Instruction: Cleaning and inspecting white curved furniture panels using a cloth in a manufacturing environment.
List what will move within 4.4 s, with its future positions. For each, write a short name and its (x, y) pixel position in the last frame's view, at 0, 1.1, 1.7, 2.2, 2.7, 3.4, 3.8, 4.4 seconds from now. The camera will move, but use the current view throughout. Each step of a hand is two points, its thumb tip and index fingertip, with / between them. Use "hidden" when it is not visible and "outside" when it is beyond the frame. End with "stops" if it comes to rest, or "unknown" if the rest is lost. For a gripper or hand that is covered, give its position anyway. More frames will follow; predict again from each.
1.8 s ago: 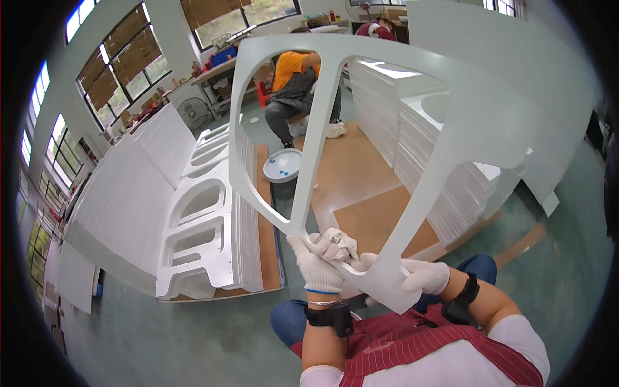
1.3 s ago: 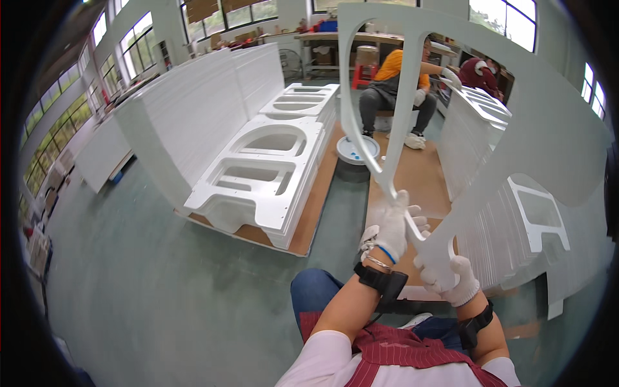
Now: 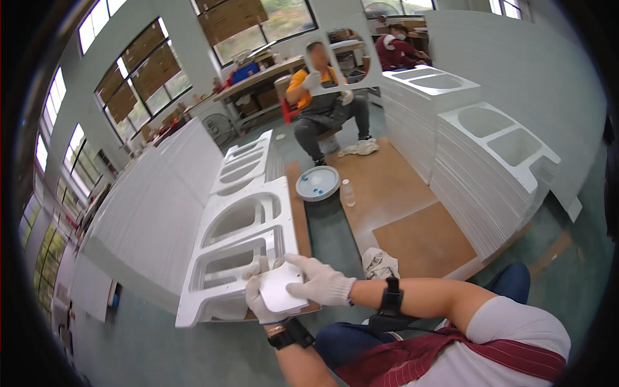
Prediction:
white panel with arched cutout: (500, 134) (500, 134) (500, 134) (516, 144) (521, 187) (548, 271) (552, 280) (541, 283)
left hand: (256, 277)/(257, 266) (279, 271)/(260, 271) (292, 254)/(276, 243) (479, 238)/(468, 228) (481, 194)/(485, 203) (507, 274)/(506, 273) (512, 286)/(510, 284) (500, 282)/(501, 278)
right hand: (294, 286)/(292, 254) (433, 266)/(427, 263) (517, 185)/(520, 171) (515, 200)/(520, 189) (506, 279)/(515, 260) (533, 147)/(537, 140) (578, 164)/(577, 170) (591, 256)/(575, 266)

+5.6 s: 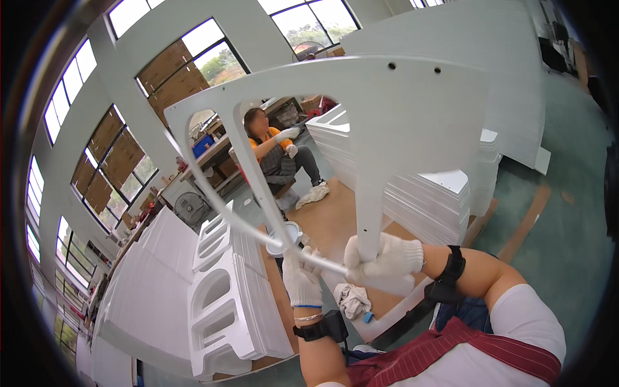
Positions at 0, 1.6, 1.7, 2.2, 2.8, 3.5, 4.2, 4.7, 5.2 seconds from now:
white panel with arched cutout: (253, 174) (433, 268) (442, 270) (446, 276) (444, 272) (390, 263) (371, 276) (378, 282) (379, 285)
left hand: (280, 251)/(293, 244) (365, 292)/(377, 298) (370, 292)/(382, 298) (378, 294)/(388, 300) (370, 291)/(384, 296) (327, 295)/(325, 293) (310, 299)/(313, 302) (306, 303)/(323, 303) (320, 306)/(328, 310)
right hand: (359, 277)/(351, 273) (434, 300)/(427, 287) (389, 303)/(372, 278) (376, 261)/(363, 230) (468, 160)/(476, 139) (443, 214)/(444, 211) (410, 229)/(410, 222) (415, 226)/(416, 227) (415, 234)/(414, 232)

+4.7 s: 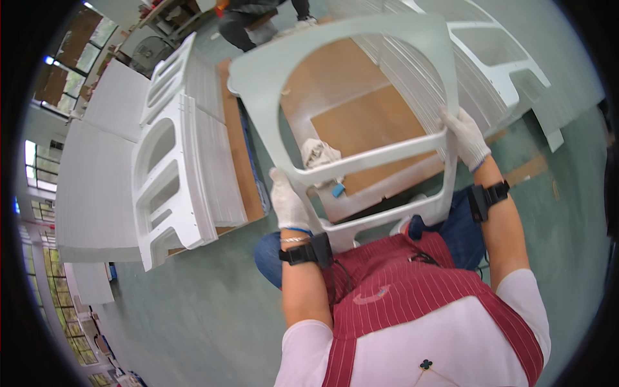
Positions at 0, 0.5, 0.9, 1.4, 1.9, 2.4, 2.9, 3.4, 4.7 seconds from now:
white panel with arched cutout: (372, 160) (374, 167) (347, 139) (307, 87) (248, 44) (158, 135) (155, 175) stops
left hand: (271, 171)/(293, 170) (289, 177)/(298, 182) (257, 166)/(270, 169) (239, 168)/(263, 162) (228, 154)/(251, 144) (219, 163)/(212, 157) (160, 216)/(157, 205) (165, 237)/(171, 233) (187, 168)/(179, 174)
right hand: (442, 110)/(440, 111) (439, 119)/(437, 115) (436, 160)/(432, 155) (416, 192)/(397, 166) (366, 214)/(323, 184) (252, 201)/(250, 137) (226, 243)/(209, 199) (371, 167)/(370, 167) (438, 137)/(427, 126)

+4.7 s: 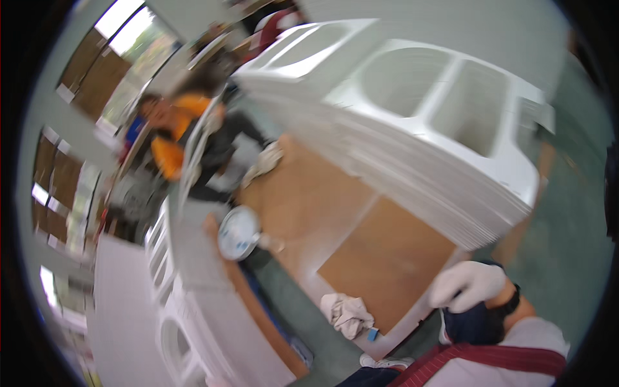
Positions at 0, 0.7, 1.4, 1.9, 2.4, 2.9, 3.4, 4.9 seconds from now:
white panel with arched cutout: (437, 92) (437, 92) (437, 92) (446, 110) (453, 243) (413, 296) (433, 283) (447, 264)
left hand: (222, 377)/(216, 380) (340, 363)/(328, 353) (403, 365)/(398, 357) (403, 365)/(397, 357) (395, 335)/(417, 320) (375, 360)/(402, 354) (391, 349)/(412, 344) (382, 365)/(407, 358)
right hand: (454, 308)/(439, 301) (477, 197)/(483, 160) (473, 178)/(476, 155) (490, 221)/(495, 204) (457, 359)/(470, 338) outside/(462, 364) outside/(467, 360) outside/(461, 379)

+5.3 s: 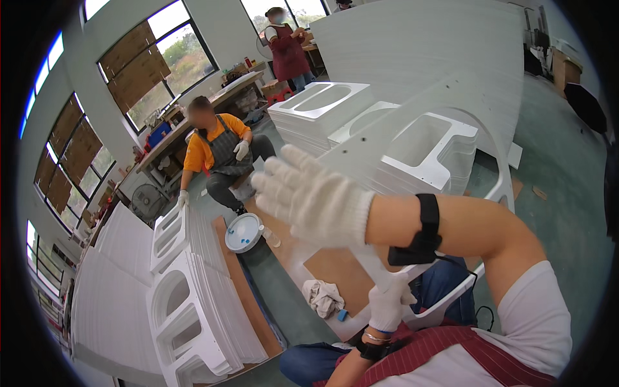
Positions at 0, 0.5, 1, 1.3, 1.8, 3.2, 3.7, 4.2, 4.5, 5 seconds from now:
white panel with arched cutout: (440, 247) (440, 251) (436, 238) (369, 223) (273, 224) (240, 183) (260, 248) (300, 271) (331, 285) (344, 289)
left hand: (401, 274)/(406, 280) (390, 281)/(400, 289) (379, 290)/(385, 297) (310, 298)/(331, 299) (256, 315)/(281, 308) (313, 242)/(295, 230) (240, 336)/(266, 343) (292, 345)/(313, 339) (347, 352)/(366, 347) (383, 327)/(368, 293)
right hand: (295, 221)/(273, 195) (357, 131)/(363, 129) (442, 87)/(446, 107) (463, 189)/(465, 196) (371, 263)/(353, 267) (336, 250)/(332, 231) (341, 240)/(341, 230) (373, 235)/(371, 238) (400, 242)/(395, 244) (412, 243)/(407, 245)

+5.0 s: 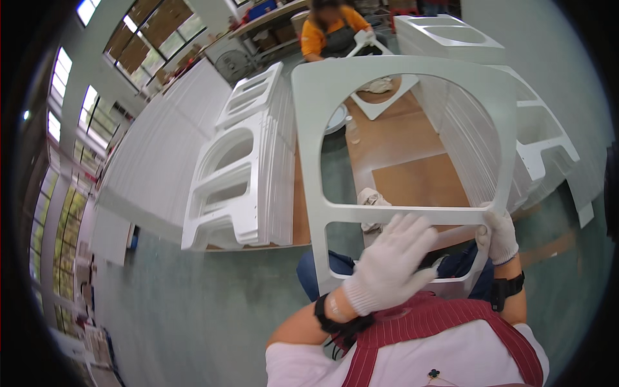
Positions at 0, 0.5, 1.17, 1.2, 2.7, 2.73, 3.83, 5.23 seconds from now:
white panel with arched cutout: (406, 215) (415, 217) (443, 238) (444, 239) (367, 140) (367, 135) (206, 179) (219, 175)
left hand: (427, 274)/(437, 231) (344, 207)/(325, 167) (547, 137)/(548, 90) (550, 131)/(548, 85) (368, 243)/(352, 218) (373, 238)/(358, 214) (241, 204)/(242, 196) (259, 193)/(247, 196)
right hand: (486, 210)/(480, 208) (480, 215)/(474, 213) (476, 236)/(474, 235) (477, 238)/(475, 236) (416, 171)/(423, 175) (402, 167)/(410, 171) (278, 215)/(278, 216) (322, 238)/(318, 236)

